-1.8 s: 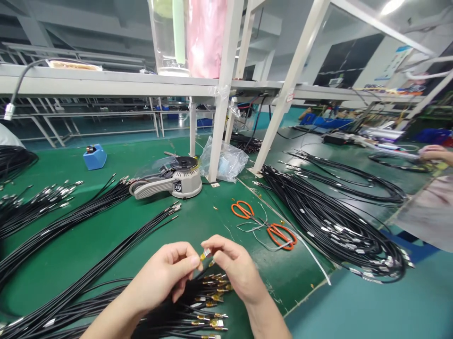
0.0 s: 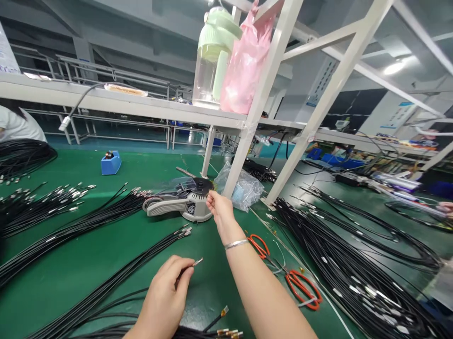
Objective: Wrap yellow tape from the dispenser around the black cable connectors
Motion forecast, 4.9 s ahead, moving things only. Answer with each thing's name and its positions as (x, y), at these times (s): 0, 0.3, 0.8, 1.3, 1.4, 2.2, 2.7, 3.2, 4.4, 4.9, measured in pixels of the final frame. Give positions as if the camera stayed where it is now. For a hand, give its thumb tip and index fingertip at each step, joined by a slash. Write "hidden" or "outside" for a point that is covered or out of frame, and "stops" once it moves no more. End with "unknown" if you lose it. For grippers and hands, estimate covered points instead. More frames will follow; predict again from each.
black cable with metal connector: (197, 263) (201, 271) (210, 288) (211, 289) (210, 289) (208, 283) (210, 287) (212, 290) (213, 319) (227, 322)
piece of yellow tape: (210, 193) (220, 281) (212, 302) (213, 302) (212, 302) (208, 291) (209, 293) (207, 295) (211, 320) hidden
left hand: (191, 266)/(197, 267) (194, 276)/(201, 273) (195, 299)/(212, 302) (194, 301)/(216, 300) (194, 301)/(217, 299) (197, 294)/(205, 288) (199, 292)/(204, 297) (205, 291)/(201, 306) (216, 326)/outside (228, 320)/outside
right hand: (212, 188)/(209, 189) (228, 280)/(217, 277) (220, 319)/(207, 299) (220, 318)/(206, 297) (220, 318)/(206, 297) (231, 314)/(217, 290) (211, 297)/(206, 305) (213, 301)/(206, 307) (218, 318)/(213, 324) (229, 313)/(229, 329)

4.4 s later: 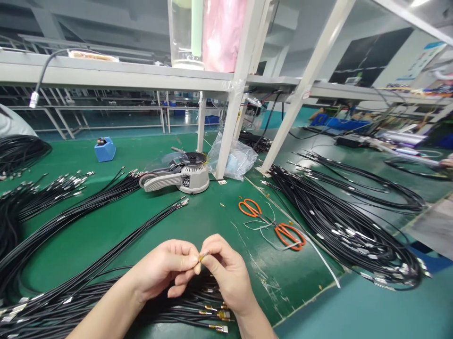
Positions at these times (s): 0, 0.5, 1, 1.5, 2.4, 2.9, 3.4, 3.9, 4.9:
black cable with metal connector: (202, 256) (217, 259) hidden hidden hidden hidden hidden hidden hidden
black cable with metal connector: hidden hidden hidden (177, 206) (187, 215) (200, 228) (201, 229) (202, 229) (197, 226)
piece of yellow tape: hidden hidden hidden hidden (204, 165) (203, 240) (202, 237) (203, 238) (197, 232)
left hand: (203, 259)/(198, 271) (218, 258)/(215, 275) (179, 215)/(183, 216) (177, 206)/(173, 209) (185, 218)/(190, 218) (192, 237)/(198, 235) (189, 241)/(203, 238) (188, 241)/(205, 233) (187, 235)/(193, 230)
right hand: (206, 254)/(203, 260) (218, 253)/(219, 265) unknown

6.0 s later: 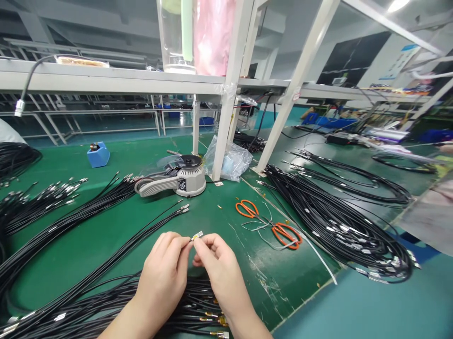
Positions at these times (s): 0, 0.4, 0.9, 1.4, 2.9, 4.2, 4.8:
black cable with metal connector: (197, 235) (198, 237) (197, 238) (197, 238) (211, 275) hidden hidden
piece of yellow tape: (195, 238) (195, 241) (194, 242) (194, 242) (211, 275) hidden hidden
left hand: (188, 245)/(192, 247) (191, 241)/(190, 254) (194, 239)/(188, 257) (195, 240)/(190, 258) (195, 281)/(209, 267) (180, 213)/(183, 214) (180, 218)/(185, 215)
right hand: (197, 237)/(197, 247) (198, 243)/(196, 251) (198, 243)/(196, 251) (197, 243)/(195, 249) (221, 277)/(216, 277) (228, 224)/(227, 224) (202, 163)/(203, 164)

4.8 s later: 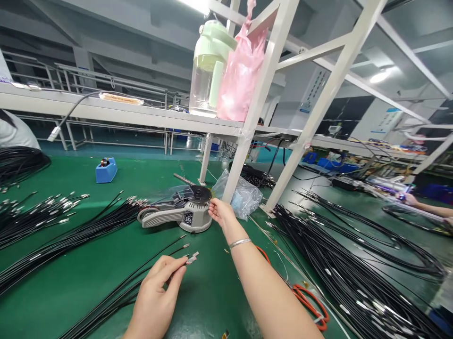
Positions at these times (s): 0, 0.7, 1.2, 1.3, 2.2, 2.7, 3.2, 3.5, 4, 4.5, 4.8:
black cable with metal connector: (192, 258) (203, 288) (206, 295) (206, 295) (205, 294) (206, 295) (206, 293) (206, 294) (207, 298) (206, 300) (207, 303)
piece of yellow tape: (212, 198) (208, 311) (207, 312) (207, 313) (206, 312) (207, 308) (206, 307) (205, 302) (207, 307) stops
left hand: (184, 267)/(190, 263) (192, 301)/(203, 293) (192, 309)/(205, 308) (190, 311)/(206, 313) (190, 311)/(207, 312) (188, 312)/(209, 305) (191, 310)/(208, 291) (193, 307)/(203, 301) (194, 307)/(202, 311) (196, 307)/(201, 314) (202, 306)/(199, 321)
right hand: (211, 196)/(210, 197) (217, 331)/(206, 308) (215, 334)/(204, 309) (215, 334)/(206, 308) (214, 333)/(204, 309) (214, 330)/(203, 305) (213, 330)/(203, 305) (221, 326)/(210, 303) (212, 315)/(206, 319) (210, 316)/(205, 321) (208, 313)/(203, 321)

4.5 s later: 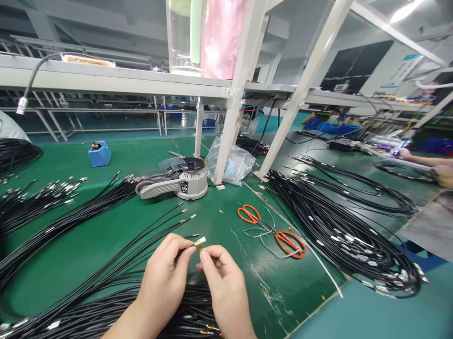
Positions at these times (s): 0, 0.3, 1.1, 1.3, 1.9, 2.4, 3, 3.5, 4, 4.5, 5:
black cable with metal connector: (200, 241) (200, 243) (201, 244) (201, 245) (201, 246) (201, 246) (200, 254) (205, 255) (207, 260) (208, 251) (205, 260)
piece of yellow tape: (199, 248) (197, 247) (197, 247) (197, 248) (198, 249) (198, 249) (198, 256) (203, 256) (205, 254) (207, 252) (205, 261)
left hand: (191, 247)/(196, 251) (196, 245)/(194, 256) (200, 246)/(195, 259) (199, 245)/(194, 258) (199, 246)/(196, 262) (199, 247)/(195, 264) (198, 259)/(192, 273) (202, 258)/(195, 271) (205, 260)/(207, 276) (204, 256)/(206, 258) (203, 258)/(200, 270)
right hand: (202, 250)/(199, 255) (201, 249)/(198, 255) (200, 250)/(197, 259) (200, 251)/(197, 259) (202, 252)/(199, 262) (204, 250)/(200, 259) (200, 257)/(202, 260) (208, 250)/(201, 256) (211, 260)/(210, 263) (211, 246)/(213, 255) (208, 253)/(211, 264)

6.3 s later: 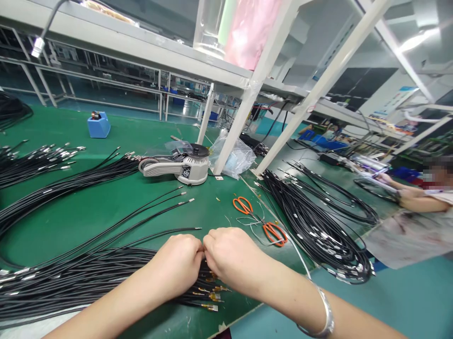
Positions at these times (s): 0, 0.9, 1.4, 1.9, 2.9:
black cable with metal connector: (203, 249) (213, 239) (206, 223) (202, 211) (199, 210)
piece of yellow tape: hidden (210, 240) (205, 223) (200, 213) (199, 210)
left hand: (201, 249)/(203, 268) (205, 240)/(208, 247) (204, 227)/(202, 230) (201, 218)/(194, 221) (199, 215)/(195, 220)
right hand: (210, 251)/(210, 256) (218, 225)/(219, 239) (208, 215)/(206, 218) (198, 216)/(197, 219) (197, 213)/(198, 217)

